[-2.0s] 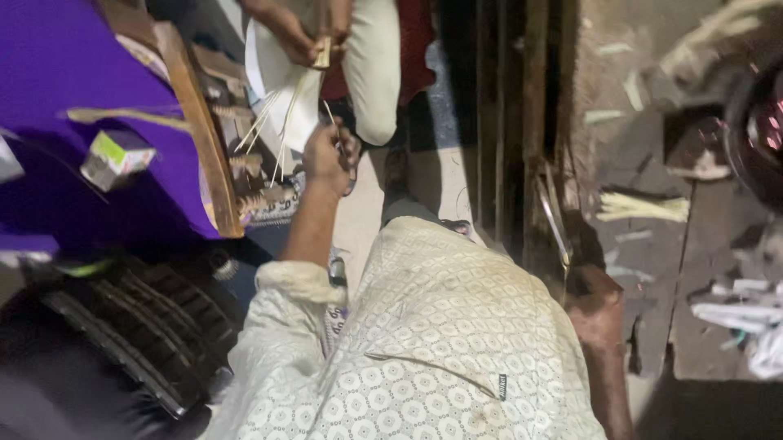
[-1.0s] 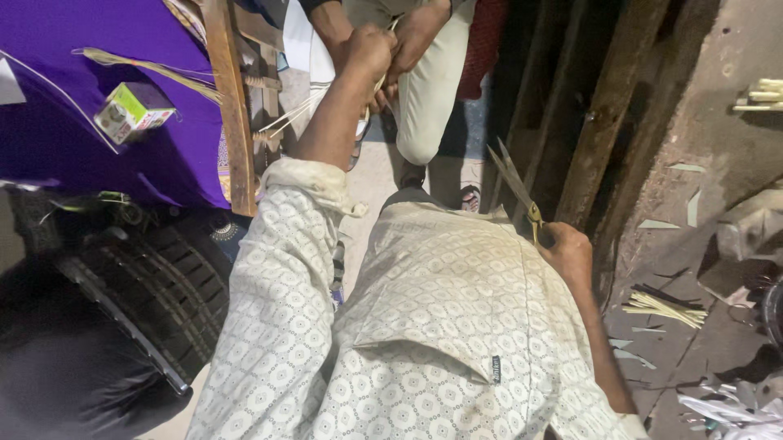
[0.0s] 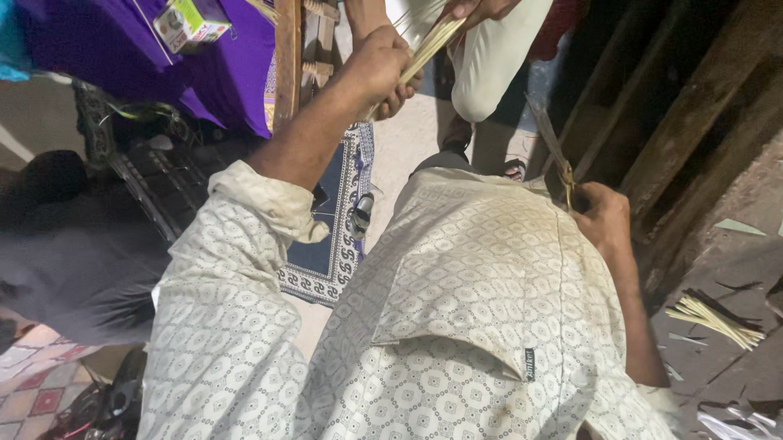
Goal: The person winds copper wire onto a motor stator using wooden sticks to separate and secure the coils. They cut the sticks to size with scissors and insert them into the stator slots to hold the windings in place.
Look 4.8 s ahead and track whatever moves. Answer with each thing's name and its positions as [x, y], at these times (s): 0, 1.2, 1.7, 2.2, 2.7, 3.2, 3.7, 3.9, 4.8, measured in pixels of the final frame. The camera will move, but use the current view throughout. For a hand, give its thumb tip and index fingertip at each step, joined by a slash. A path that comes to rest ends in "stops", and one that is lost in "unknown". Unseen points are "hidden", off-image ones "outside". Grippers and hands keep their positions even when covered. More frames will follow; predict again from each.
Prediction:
brass-handled scissors: [562, 165] [521, 151] [479, 104] [455, 90] [450, 87] [439, 80] [437, 84] [439, 85] [451, 83]
bundle of pale yellow sticks: [418, 59] [428, 35] [438, 51] [427, 56] [403, 44] [387, 42] [376, 46] [377, 50] [335, 64]
left hand: [412, 54]/[413, 69] [419, 38]/[428, 26] [430, 63]/[441, 69] [422, 66]/[432, 77] [405, 56]/[415, 70] [395, 58]/[407, 74] [389, 60]/[404, 65] [398, 58]/[412, 66] [368, 46]/[381, 73]
right hand: [558, 200]/[570, 180] [502, 186]/[518, 162] [465, 147]/[478, 135] [446, 137]/[463, 118] [463, 138]/[460, 130] [447, 131]/[444, 124] [442, 132]/[442, 122] [438, 129]/[439, 114] [449, 126]/[459, 114]

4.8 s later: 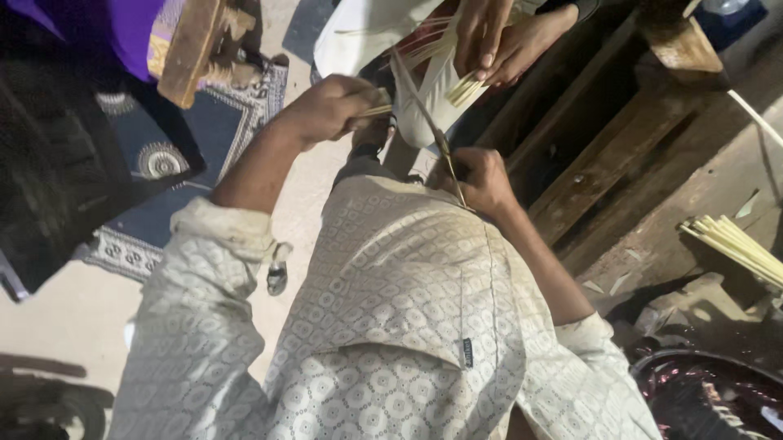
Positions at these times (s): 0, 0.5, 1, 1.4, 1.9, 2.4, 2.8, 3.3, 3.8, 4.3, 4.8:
brass-handled scissors: [440, 141] [494, 256] [456, 412] [503, 409] [532, 407] stops
bundle of pale yellow sticks: [374, 110] [524, 234] [597, 400] [596, 419] [609, 394] [614, 399] stops
short pale yellow stick: hidden hidden hidden hidden hidden hidden [566, 370] [522, 386] [483, 361] [492, 368] [492, 368]
copper lead wire: hidden hidden hidden hidden [534, 362] [534, 362] [543, 358] [556, 355] [533, 344] [528, 340] [527, 340]
left hand: [390, 90]/[386, 113] [510, 217]/[495, 229] [587, 363]/[591, 354] [596, 381]/[608, 376] [589, 353]/[603, 359] [589, 351]/[594, 347] [581, 370]/[579, 365] [585, 384]/[578, 380] [527, 377]/[521, 375] [521, 372]/[516, 370] [518, 373]/[514, 370]
right hand: [435, 178]/[442, 168] [470, 285]/[486, 281] [440, 400]/[435, 409] [487, 398]/[484, 407] [502, 388]/[517, 391] [520, 384]/[520, 383] [562, 373]/[562, 371] [506, 385]/[512, 380] [470, 369]/[464, 364] [482, 374]/[473, 369] [482, 372]/[473, 368]

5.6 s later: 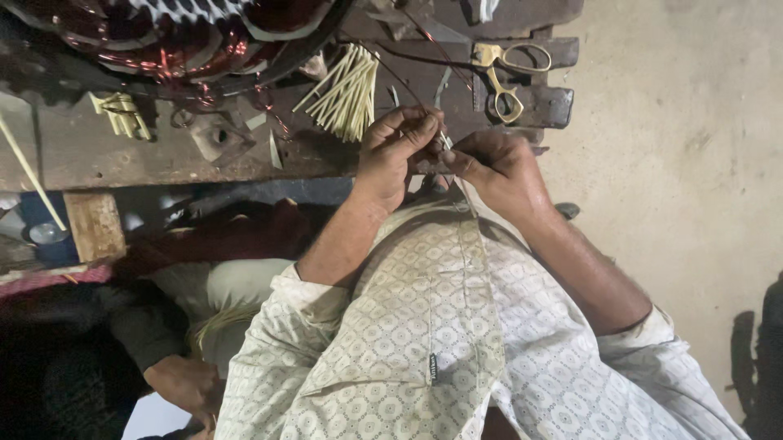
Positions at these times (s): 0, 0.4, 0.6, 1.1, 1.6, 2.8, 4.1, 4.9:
short pale yellow stick: [445, 143] [433, 104] [414, 92] [362, 60] [335, 53] [355, 34] [348, 20] [348, 20]
copper lead wire: [410, 92] [397, 65] [405, 72] [388, 60] hidden [389, 72] [413, 76] hidden
left hand: [428, 121]/[433, 118] [406, 76]/[409, 81] [402, 76]/[406, 74] [353, 23]/[370, 22] [357, 67]/[364, 49] [326, 1]/outside [349, 88]/[334, 70] [355, 74]/[363, 58]
right hand: [451, 159]/[454, 164] [436, 119]/[444, 126] [408, 102]/[414, 97] [387, 73]/[395, 75] [354, 44]/[356, 31] [425, 105]/[419, 101] [450, 139]/[445, 131] [395, 85]/[390, 65]

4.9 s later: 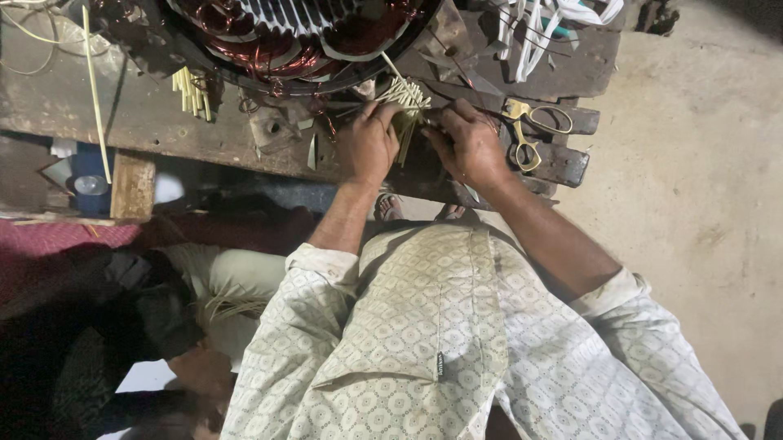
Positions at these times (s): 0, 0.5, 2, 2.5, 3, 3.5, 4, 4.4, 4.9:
short pale yellow stick: hidden [446, 100] [525, 163] [527, 164] [526, 164] [521, 161] [523, 159] [523, 160] [514, 169]
copper lead wire: [450, 55] [450, 55] [454, 75] [454, 74] [452, 76] stops
left hand: [392, 113]/[402, 101] [405, 114]/[398, 104] [493, 112]/[498, 109] [494, 115]/[497, 111] [492, 116]/[494, 115] [490, 117]/[493, 115] stops
right hand: [425, 129]/[424, 111] [455, 130]/[457, 116] [554, 197]/[555, 194] [562, 197]/[562, 194] [561, 197]/[561, 193] [552, 190]/[555, 184] [565, 185]/[564, 178] [565, 188]/[564, 179] [533, 197]/[532, 192]

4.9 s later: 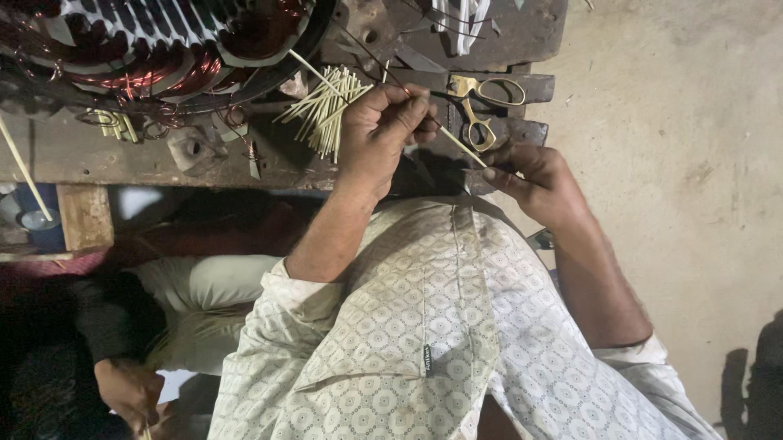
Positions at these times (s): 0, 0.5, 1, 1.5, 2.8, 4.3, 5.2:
short pale yellow stick: [464, 147] [462, 147] [455, 139] [447, 99] [436, 31] [420, 14] [379, 3]
copper lead wire: [377, 61] [379, 61] [381, 60] [399, 29] outside [455, 59] [437, 75]
left hand: [421, 104]/[423, 100] [422, 104]/[425, 97] [424, 102]/[424, 96] [408, 63]/[415, 63] outside outside [373, 113]/[363, 106]
right hand: [487, 175]/[485, 169] [478, 174]/[489, 170] [475, 166]/[487, 163] [459, 134]/[463, 132] [442, 63]/[460, 72] [486, 93]/[474, 92] [438, 83]/[417, 75]

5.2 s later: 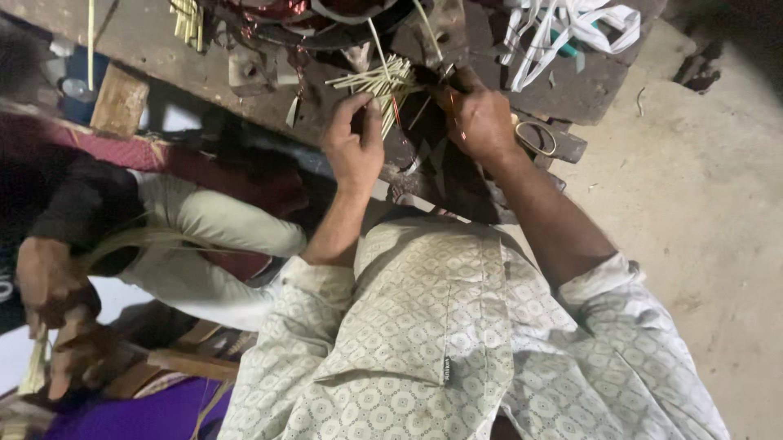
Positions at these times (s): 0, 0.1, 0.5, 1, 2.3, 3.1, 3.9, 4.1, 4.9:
short pale yellow stick: [445, 73] [454, 76] [493, 87] [554, 103] [549, 125] [540, 102] [532, 93] [533, 92] hidden
copper lead wire: [505, 28] [502, 26] [490, 21] [462, 17] [471, 25] [467, 24] [466, 27] [465, 28] [459, 16]
left hand: [375, 102]/[370, 93] [370, 99]/[367, 90] [445, 3]/outside [491, 51]/[509, 52] [515, 71]/[516, 20] [513, 56]/[521, 46] [513, 59]/[520, 48] [513, 59]/[520, 48] [451, 23]/[471, 6]
right hand: [446, 104]/[431, 90] [435, 89]/[422, 81] [481, 94]/[480, 79] [559, 134]/[563, 132] [557, 149]/[562, 147] [551, 129]/[557, 121] [555, 124]/[560, 114] [553, 123]/[558, 110] [484, 2]/outside

